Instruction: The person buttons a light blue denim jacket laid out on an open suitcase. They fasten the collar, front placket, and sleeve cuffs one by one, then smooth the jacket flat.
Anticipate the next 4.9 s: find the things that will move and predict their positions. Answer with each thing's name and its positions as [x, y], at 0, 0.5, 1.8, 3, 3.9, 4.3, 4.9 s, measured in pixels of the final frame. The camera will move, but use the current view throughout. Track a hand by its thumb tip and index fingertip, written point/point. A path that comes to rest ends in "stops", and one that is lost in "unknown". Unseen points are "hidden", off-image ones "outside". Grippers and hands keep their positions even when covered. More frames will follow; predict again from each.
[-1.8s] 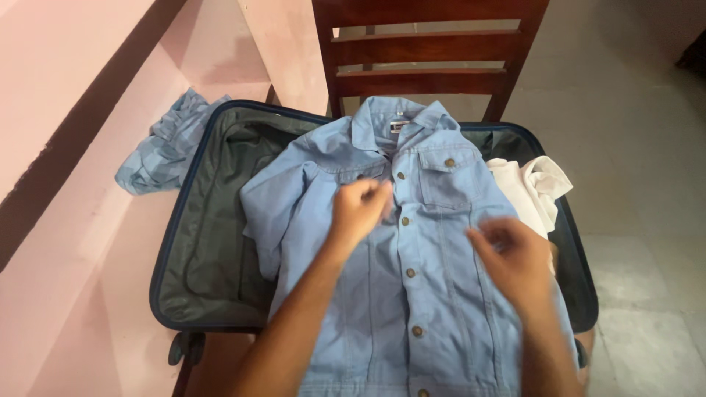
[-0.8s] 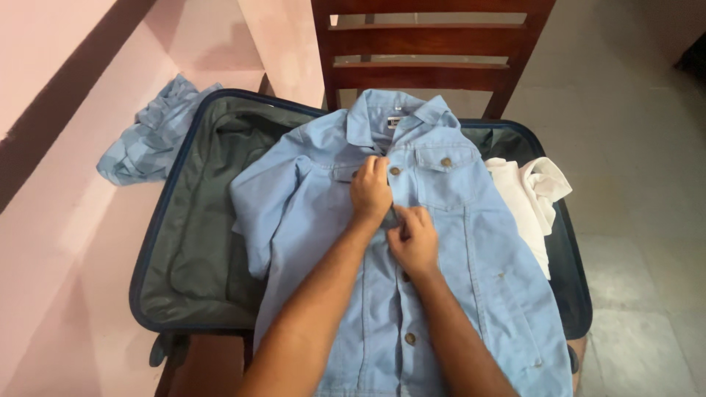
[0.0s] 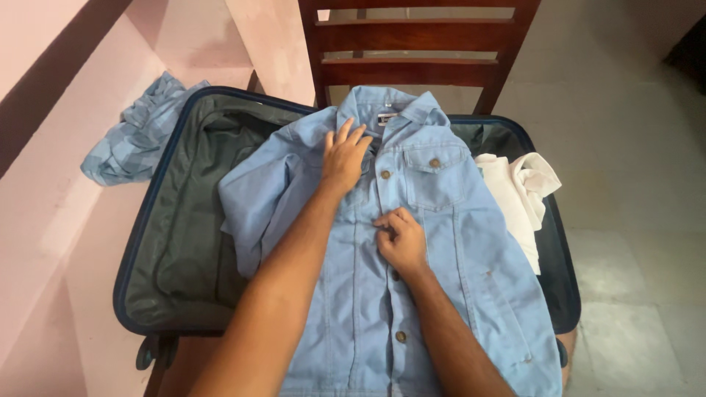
left hand: [356, 151]/[368, 138] [365, 129]/[363, 132] [372, 107]/[372, 111] [400, 136]/[391, 130] [374, 127]/[379, 136] [392, 130]/[386, 119] [385, 130]/[387, 123]

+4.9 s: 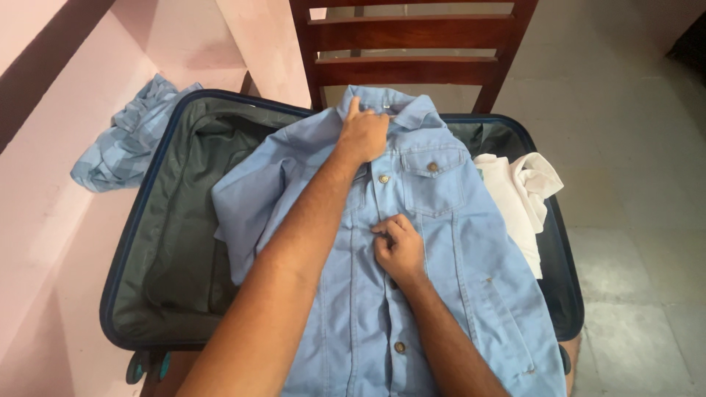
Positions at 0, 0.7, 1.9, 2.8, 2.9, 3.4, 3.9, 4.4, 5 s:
left hand: [380, 131]/[382, 124] [375, 130]/[373, 138] [351, 188]/[360, 168] [374, 175]/[370, 183] [373, 173]/[371, 181] [377, 177]/[372, 178] [374, 181]/[370, 178] [372, 180]/[366, 184] [370, 187]/[382, 160]
right hand: [383, 236]/[376, 229] [384, 232]/[383, 224] [407, 162]/[417, 150] [401, 174]/[408, 193] [398, 179]/[407, 175] [385, 178]/[388, 185] [388, 181]/[387, 178] [381, 186]/[382, 182] [375, 198]/[383, 187]

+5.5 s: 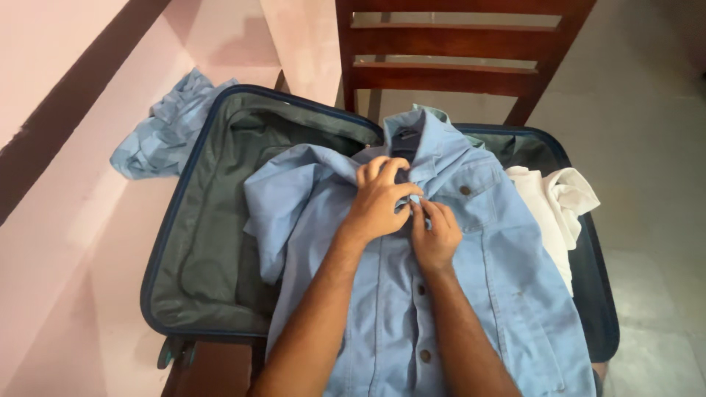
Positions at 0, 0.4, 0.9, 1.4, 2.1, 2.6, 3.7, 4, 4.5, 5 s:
left hand: [406, 207]/[418, 194] [412, 208]/[415, 195] [413, 205]/[412, 194] [413, 207]/[411, 197] [411, 213]/[410, 199] [411, 207]/[409, 195] [406, 186]/[403, 194] [405, 187]/[406, 192] [407, 189]/[396, 185] [406, 182]/[399, 186]
right hand: [416, 203]/[422, 199] [420, 206]/[428, 196] [419, 207]/[426, 206] [420, 210]/[422, 194] [421, 206]/[420, 198] [420, 204]/[420, 203] [408, 194]/[410, 191] [407, 198]/[411, 198] [415, 191]/[427, 191] [412, 194]/[418, 189]

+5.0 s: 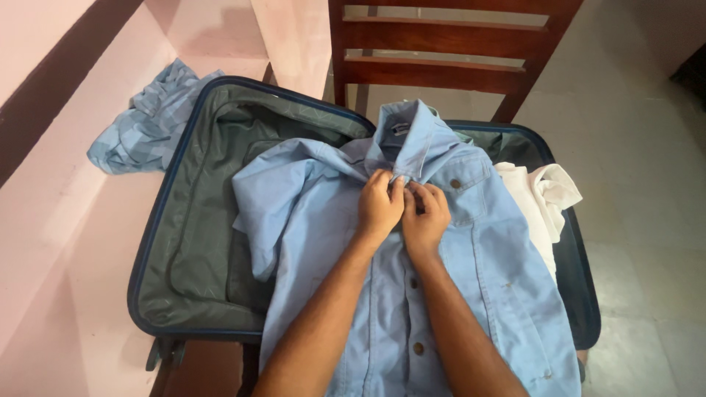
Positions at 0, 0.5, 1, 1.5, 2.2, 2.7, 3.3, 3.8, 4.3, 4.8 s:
left hand: [401, 178]/[394, 181] [399, 179]/[391, 177] [405, 186]/[401, 183] [428, 203]/[404, 186] [408, 175]/[402, 178] [404, 181]/[401, 176] stops

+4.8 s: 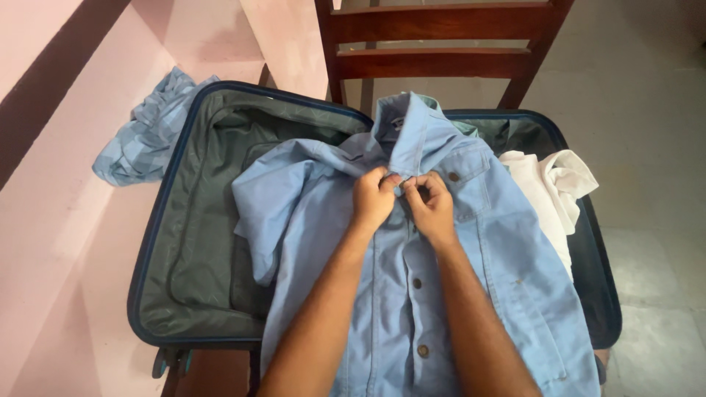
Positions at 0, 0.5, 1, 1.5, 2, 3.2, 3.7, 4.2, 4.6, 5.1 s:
light blue denim jacket: [413, 258] [412, 258] [411, 259] [412, 258] [413, 259] [416, 250] [423, 250] [415, 265] [411, 267] [427, 253]
left hand: [396, 175]/[392, 179] [394, 179]/[398, 181] [395, 173]/[399, 177] [395, 173]/[393, 172] [397, 176]/[388, 166] [376, 143]/[362, 131] [318, 110]/[312, 102] [291, 125]/[279, 116] [262, 144]/[243, 134] [235, 101]/[205, 89]
right hand: [407, 184]/[409, 187] [406, 184]/[405, 187] [399, 186]/[409, 181] [402, 185]/[413, 181] [400, 185]/[411, 174] [446, 156]/[448, 109] [438, 154]/[444, 146] [416, 209]/[408, 216] [410, 196]/[427, 194] outside/[699, 234]

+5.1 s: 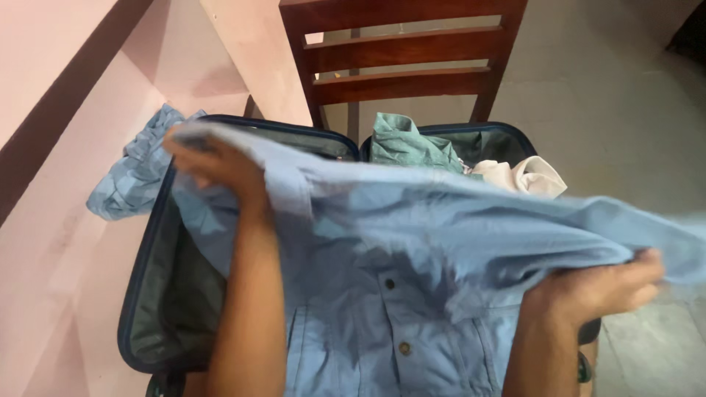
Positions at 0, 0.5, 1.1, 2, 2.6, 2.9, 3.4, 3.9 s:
light blue denim jacket: [392, 270] [391, 252] [393, 253] [398, 254] [397, 258] [389, 256] stops
left hand: [207, 135]/[177, 126] [316, 97]/[322, 103] [391, 152]/[384, 143] [442, 218]/[438, 216] [252, 228]/[239, 218] [222, 187]/[202, 175] [259, 155]/[260, 145] [308, 233]/[278, 186]
right hand: [647, 249]/[643, 237] [587, 193]/[607, 185] [547, 235]/[551, 227] [623, 317]/[618, 311] [618, 307]/[652, 288] [541, 318]/[579, 278] [313, 315]/[351, 246] [321, 212]/[315, 211]

